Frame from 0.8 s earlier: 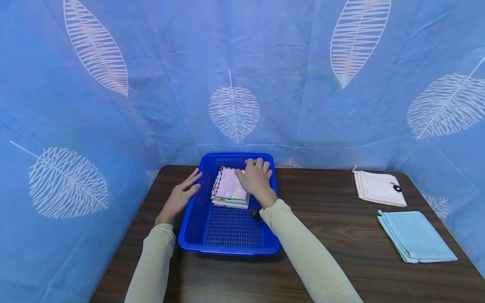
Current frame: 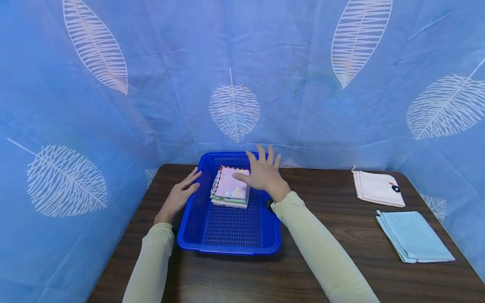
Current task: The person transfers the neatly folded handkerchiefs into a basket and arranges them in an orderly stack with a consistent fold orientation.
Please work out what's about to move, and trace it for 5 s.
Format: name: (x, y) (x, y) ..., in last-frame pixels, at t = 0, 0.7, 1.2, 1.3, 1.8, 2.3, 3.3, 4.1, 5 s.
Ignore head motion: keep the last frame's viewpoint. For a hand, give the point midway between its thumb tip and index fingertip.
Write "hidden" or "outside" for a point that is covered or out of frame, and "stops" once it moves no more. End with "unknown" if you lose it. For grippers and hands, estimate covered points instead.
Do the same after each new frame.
right hand: (246, 162) (260, 155) (270, 156) unknown

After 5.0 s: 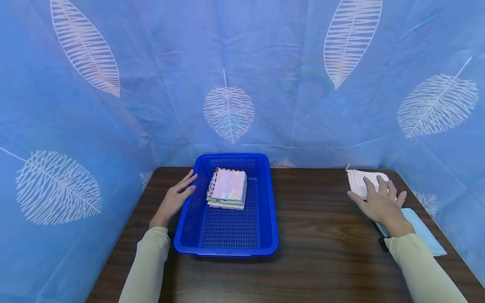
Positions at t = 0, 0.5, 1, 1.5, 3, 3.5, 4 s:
light blue folded handkerchief: (421, 232) (421, 232) (421, 232) (421, 232) (398, 230) (401, 233) (400, 235)
right hand: (364, 184) (380, 191) (392, 200) (403, 206) (422, 224) (420, 222) (422, 229)

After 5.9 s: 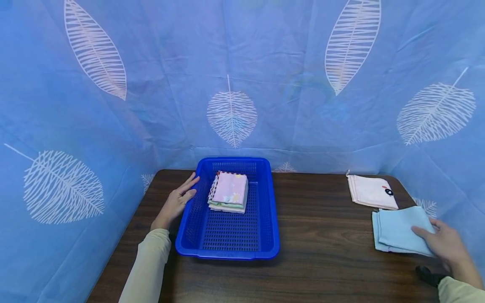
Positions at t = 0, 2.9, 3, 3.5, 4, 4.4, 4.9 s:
light blue folded handkerchief: (403, 230) (355, 180) (352, 179) (336, 173) (327, 169) (322, 167) (315, 167)
right hand: (430, 223) (372, 174) (369, 172) (352, 167) (343, 162) (337, 160) (330, 159)

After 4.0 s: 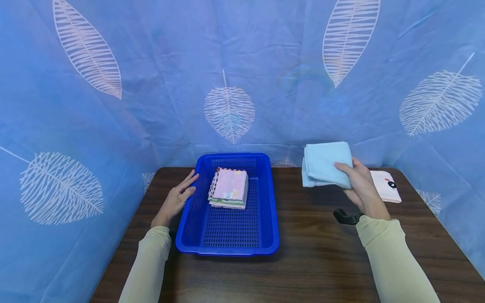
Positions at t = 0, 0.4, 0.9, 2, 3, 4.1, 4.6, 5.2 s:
light blue folded handkerchief: (327, 164) (322, 162) (315, 162) (288, 158) (265, 158) (251, 156) (243, 157) (235, 160)
right hand: (344, 156) (338, 154) (330, 154) (302, 151) (279, 152) (264, 151) (255, 153) (248, 156)

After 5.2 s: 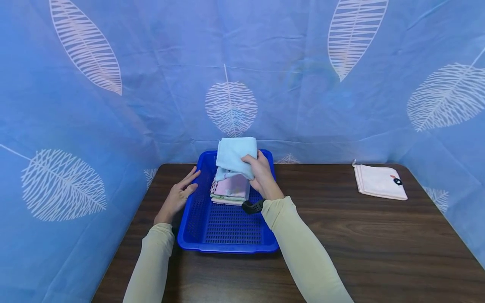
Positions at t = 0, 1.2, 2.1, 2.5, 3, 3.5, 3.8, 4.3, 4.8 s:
light blue folded handkerchief: (236, 157) (231, 163) (227, 166) (227, 171) (229, 176) (231, 179) stops
right hand: (250, 152) (247, 160) (243, 163) (242, 167) (248, 171) (252, 171) (250, 171) (249, 173) (242, 172)

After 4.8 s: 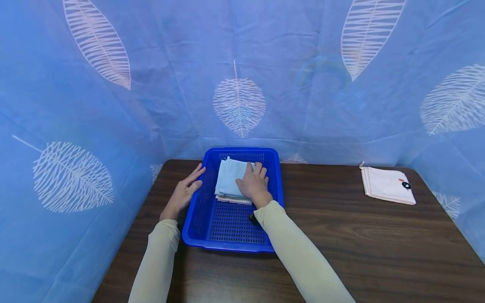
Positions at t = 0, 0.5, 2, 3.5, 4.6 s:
right hand: (248, 170) (243, 161) (277, 145) (315, 162) (356, 167)

